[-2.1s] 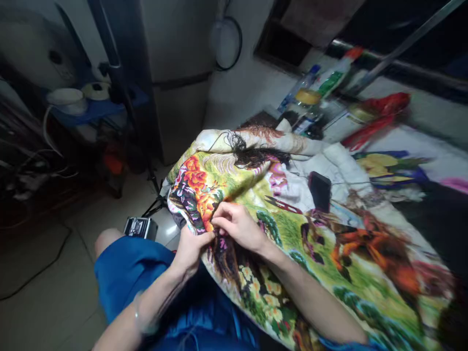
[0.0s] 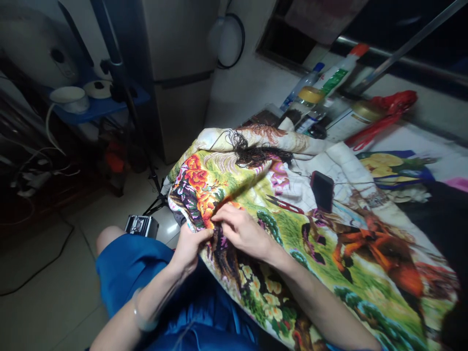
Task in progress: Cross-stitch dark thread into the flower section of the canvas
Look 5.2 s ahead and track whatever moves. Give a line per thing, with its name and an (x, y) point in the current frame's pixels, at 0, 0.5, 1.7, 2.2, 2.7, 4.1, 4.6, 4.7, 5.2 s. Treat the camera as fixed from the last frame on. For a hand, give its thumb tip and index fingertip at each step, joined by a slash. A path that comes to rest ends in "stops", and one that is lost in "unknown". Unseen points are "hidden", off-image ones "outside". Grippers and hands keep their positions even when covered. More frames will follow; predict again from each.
needle with dark thread: (212, 220) (211, 229) (217, 229) (218, 228) (217, 227) (219, 235) (218, 232) stops
right hand: (223, 223)/(210, 225) (218, 237)/(210, 237) (224, 231)/(220, 234) (223, 227)/(221, 231) (218, 223)/(218, 232) (224, 238)/(216, 239) (223, 234)/(214, 234) (224, 233)/(214, 234) (222, 231)/(217, 238)

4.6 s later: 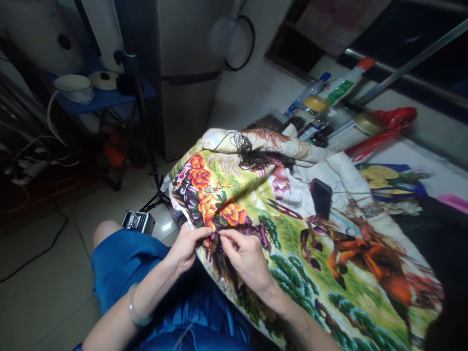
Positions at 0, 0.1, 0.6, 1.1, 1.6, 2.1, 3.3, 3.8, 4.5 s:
needle with dark thread: (218, 232) (218, 232) (218, 231) (217, 231) (215, 225) (226, 204) (217, 232) stops
right hand: (224, 235)/(214, 234) (224, 234)/(214, 234) (222, 231)/(218, 238) (221, 230)/(218, 236) (221, 227)/(212, 226) (226, 196)/(227, 199) (223, 235)/(212, 237) (222, 234)/(215, 236) (221, 231)/(216, 235)

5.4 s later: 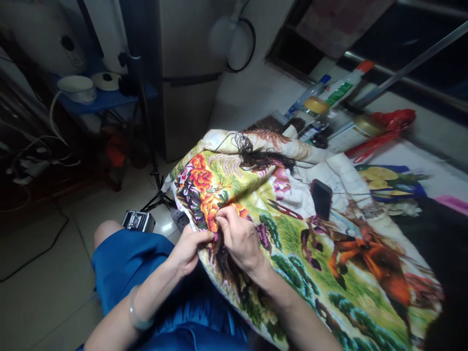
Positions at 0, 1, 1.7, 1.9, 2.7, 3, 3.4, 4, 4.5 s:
needle with dark thread: (216, 219) (220, 231) (219, 229) (219, 229) (216, 221) (230, 207) (220, 232) stops
right hand: (220, 215)/(214, 220) (225, 232)/(214, 231) (223, 229)/(215, 234) (221, 227)/(217, 234) (220, 219)/(214, 225) (231, 204)/(229, 206) (225, 233)/(216, 236) (223, 233)/(216, 237) (221, 232)/(218, 238)

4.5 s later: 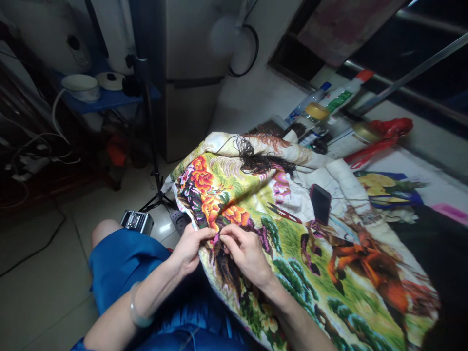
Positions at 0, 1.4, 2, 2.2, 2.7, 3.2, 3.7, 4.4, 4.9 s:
needle with dark thread: (219, 233) (230, 208) (220, 232) (219, 232) (219, 230) (220, 230) (214, 222) (222, 230) (220, 233)
left hand: (220, 231)/(217, 222) (220, 234)/(219, 219) (219, 234)/(217, 216) (219, 234)/(217, 216) (221, 230)/(218, 216) (221, 235)/(219, 215) (220, 241)/(220, 220) (220, 234)/(219, 213) (222, 235)/(219, 213)
right hand: (221, 233)/(218, 240) (232, 211)/(227, 213) (225, 233)/(215, 236) (225, 233)/(214, 237) (223, 229)/(217, 236) (227, 229)/(217, 234) (217, 221)/(213, 228) (227, 229)/(220, 230) (223, 232)/(215, 236)

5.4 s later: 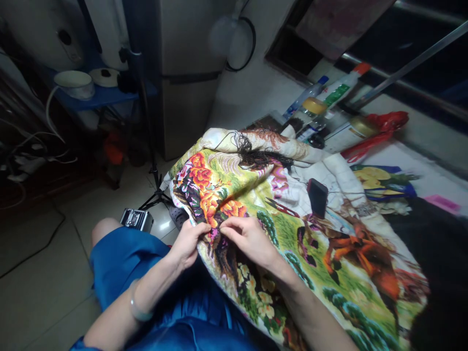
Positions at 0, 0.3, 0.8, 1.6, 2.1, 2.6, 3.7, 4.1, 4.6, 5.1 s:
needle with dark thread: (219, 227) (220, 220) (215, 231) (214, 230) (215, 231) (216, 230) (215, 230) (209, 224) (216, 230) (221, 239)
right hand: (221, 226)/(217, 233) (220, 221)/(220, 226) (217, 231)/(212, 236) (217, 229)/(211, 236) (218, 230)/(214, 235) (218, 229)/(215, 236) (219, 229)/(213, 230) (213, 220)/(209, 228) (220, 229)/(218, 230) (226, 241)/(217, 239)

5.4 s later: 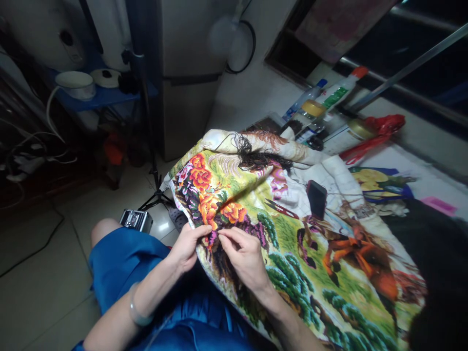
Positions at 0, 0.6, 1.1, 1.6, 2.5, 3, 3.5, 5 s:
needle with dark thread: (217, 232) (216, 232) (217, 229) (216, 226) (228, 215) (219, 231) (217, 231) (212, 227)
left hand: (217, 226)/(214, 211) (218, 227)/(215, 212) (219, 227)/(218, 215) (216, 233)/(216, 218) (218, 232)/(217, 215) (219, 232)/(217, 218) (218, 230)/(216, 216) (217, 237)/(218, 219)
right hand: (222, 233)/(214, 235) (221, 230)/(214, 234) (220, 227)/(216, 233) (224, 232)/(212, 229) (230, 217)/(226, 216) (222, 232)/(214, 238) (220, 232)/(212, 237) (218, 225)/(212, 232)

